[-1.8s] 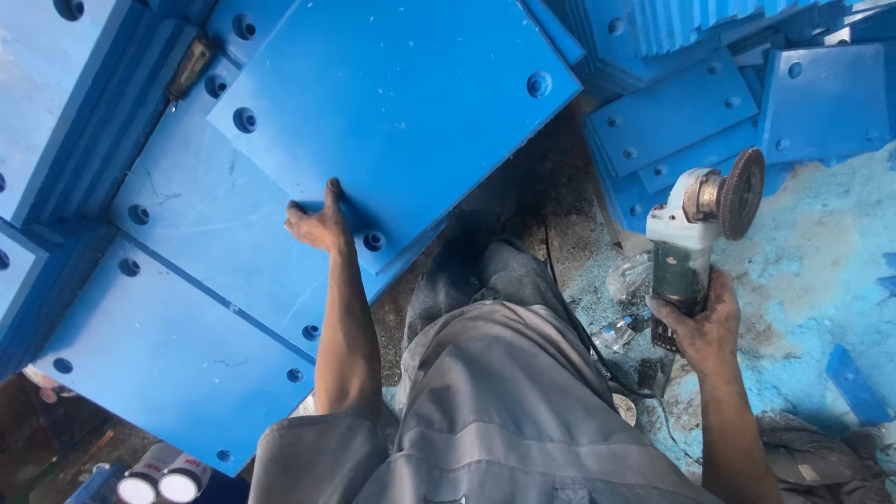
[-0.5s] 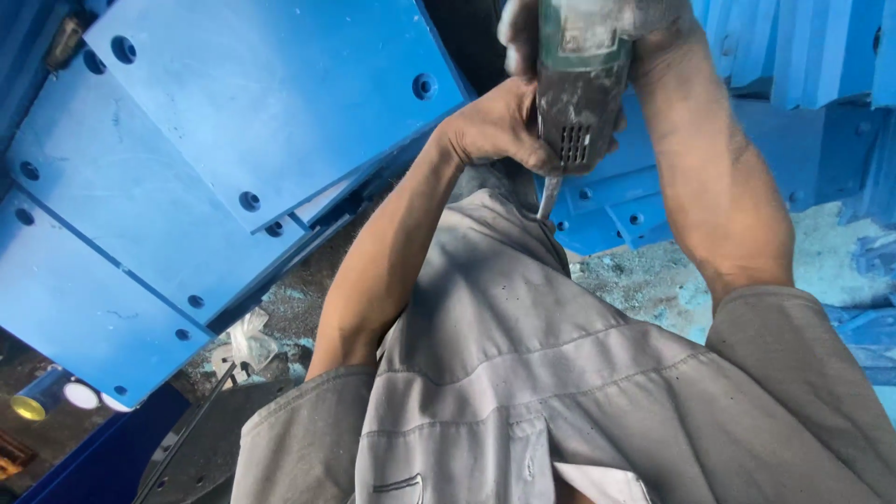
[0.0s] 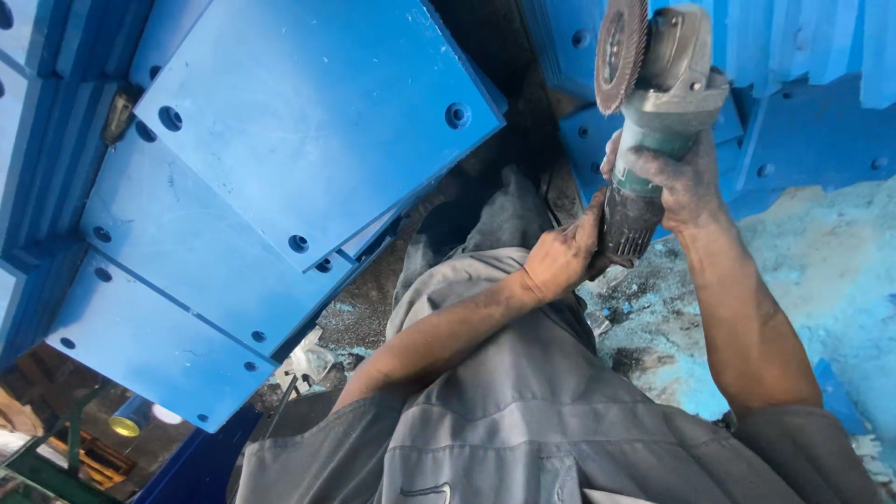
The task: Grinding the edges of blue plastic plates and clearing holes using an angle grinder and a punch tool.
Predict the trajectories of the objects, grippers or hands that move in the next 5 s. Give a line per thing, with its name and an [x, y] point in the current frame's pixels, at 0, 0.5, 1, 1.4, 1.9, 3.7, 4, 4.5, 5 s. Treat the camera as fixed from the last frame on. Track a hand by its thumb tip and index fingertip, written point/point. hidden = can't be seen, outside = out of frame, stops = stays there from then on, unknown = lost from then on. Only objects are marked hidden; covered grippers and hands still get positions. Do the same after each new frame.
angle grinder: [655, 133] [572, 126] [519, 73] outside outside [543, 104] outside outside [516, 41]
blue plastic plate with corner holes: [315, 91] [315, 91] [299, 93] [285, 95] [288, 96] [305, 98] [304, 82] [311, 85] [312, 72]
left hand: [611, 255]/[597, 190] [354, 75]/[335, 66] unknown
right hand: [633, 162]/[635, 122] [560, 174]/[597, 117] [508, 120]/[538, 60] outside outside [530, 136]/[539, 76] [455, 3]/outside outside [505, 62]/[499, 20]

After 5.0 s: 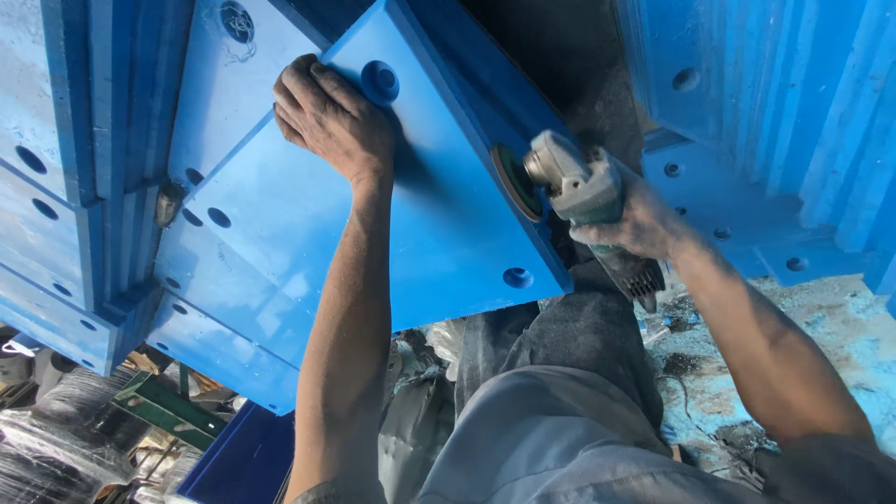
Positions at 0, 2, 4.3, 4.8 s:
angle grinder: [591, 203] [654, 333] [714, 374] [701, 395]
blue plastic plate with corner holes: [371, 182] [350, 196] hidden [370, 98]
left hand: [321, 71]/[316, 60] [299, 96]/[255, 83] unknown
right hand: [577, 239]/[572, 164] [636, 369]/[659, 301] [692, 402]/[696, 366] [679, 409]/[696, 363]

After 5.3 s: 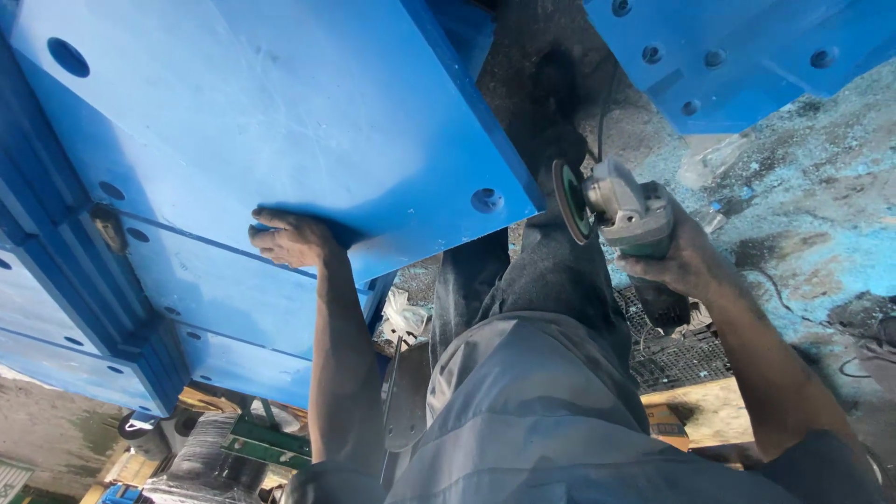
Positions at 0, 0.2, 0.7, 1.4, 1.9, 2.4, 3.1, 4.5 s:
angle grinder: [638, 228] [622, 233] [593, 210] outside outside outside [585, 125] [727, 264]
blue plastic plate with corner holes: [273, 84] [261, 96] [274, 99] [307, 117] [305, 105] [300, 98] [302, 90] [337, 10]
left hand: [254, 207]/[249, 222] [234, 169]/[193, 180] [215, 100]/[173, 114] [253, 112]/[210, 133] [250, 102]/[207, 123] [252, 99]/[212, 118] [249, 92]/[210, 104] [256, 14]/outside
right hand: [623, 262]/[632, 191] [610, 273]/[627, 194] [578, 251]/[587, 177] outside outside outside [570, 164]/[569, 90] [704, 277]/[704, 249]

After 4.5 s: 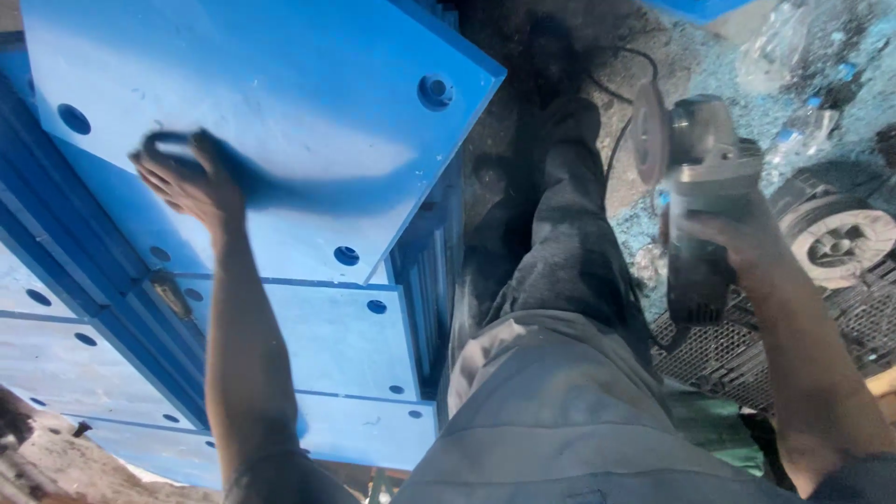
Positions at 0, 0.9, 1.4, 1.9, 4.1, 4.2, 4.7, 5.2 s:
angle grinder: [707, 196] [660, 186] [562, 225] [493, 112] hidden [426, 45] [586, 243] [622, 237]
blue plastic plate with corner holes: [259, 98] [260, 117] [219, 102] [263, 114] [241, 93] [238, 87] [281, 42] [280, 58]
left hand: [192, 134]/[141, 133] [212, 226]/[210, 246] [196, 246]/[214, 260] [212, 247]/[227, 261] [208, 222]/[209, 231] [206, 220]/[207, 231] [244, 152]/[184, 145] [287, 147]/[223, 127]
right hand: [680, 222]/[680, 187] [648, 241]/[647, 196] [550, 262]/[564, 184] [474, 158]/[482, 73] unknown

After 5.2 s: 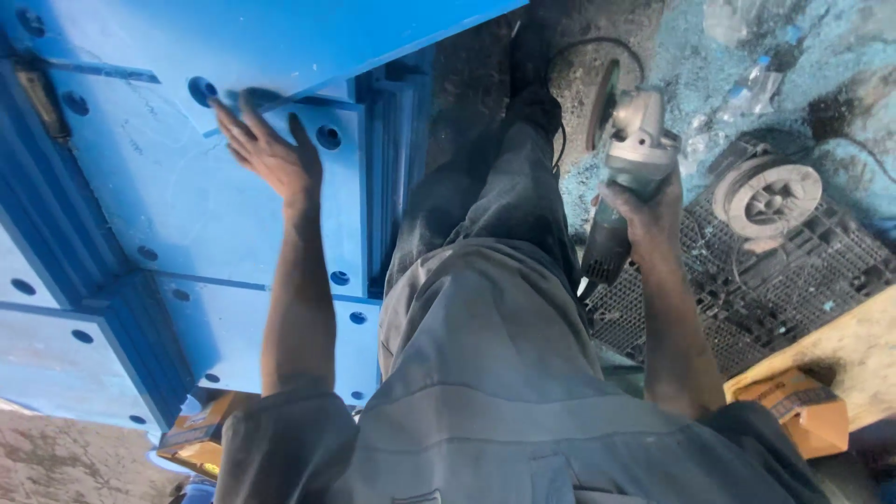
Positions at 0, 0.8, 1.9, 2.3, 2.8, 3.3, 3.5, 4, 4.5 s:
angle grinder: [630, 168] outside [303, 392] [283, 347] [270, 319] outside stops
left hand: [304, 115]/[246, 89] [594, 308]/[628, 317] [358, 342]/[345, 348] [325, 326]/[313, 352] [323, 298]/[296, 332] [535, 472]/[531, 463] outside outside outside
right hand: [605, 188]/[641, 141] [657, 253]/[691, 185] [466, 302]/[450, 272] [436, 280]/[437, 250] [321, 141]/[246, 145] [228, 41]/[221, 49] outside outside outside

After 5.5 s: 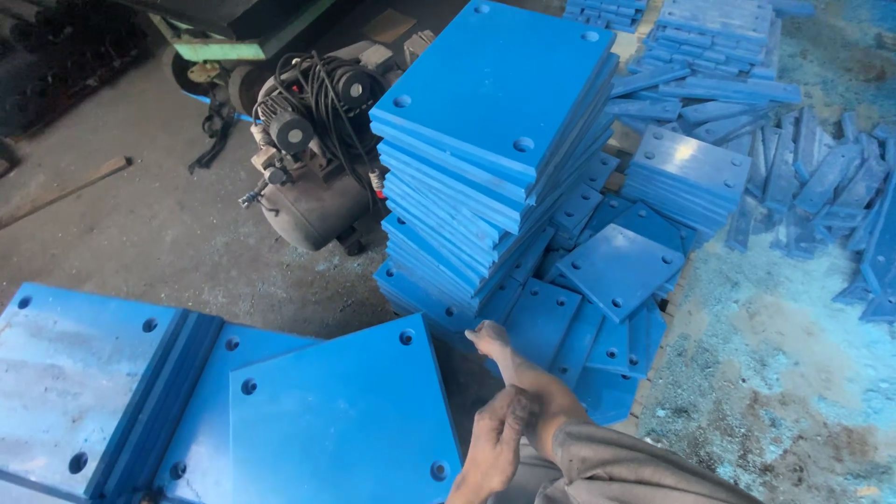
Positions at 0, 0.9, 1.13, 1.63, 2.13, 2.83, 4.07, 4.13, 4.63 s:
blue plastic plate with corner holes: [343, 427] [343, 427] [343, 427] [242, 483] [310, 445] [517, 227] [518, 176] [518, 175] [514, 147]
left hand: [522, 411]/[531, 416] [489, 425]/[496, 419] unknown
right hand: [465, 331]/[475, 333] [404, 352]/[415, 350] [401, 404]/[413, 406] [351, 450]/[371, 435] [442, 435]/[455, 409] [603, 306]/[615, 304] [580, 173]/[583, 171] [571, 143]/[577, 140] [539, 96]/[551, 94]

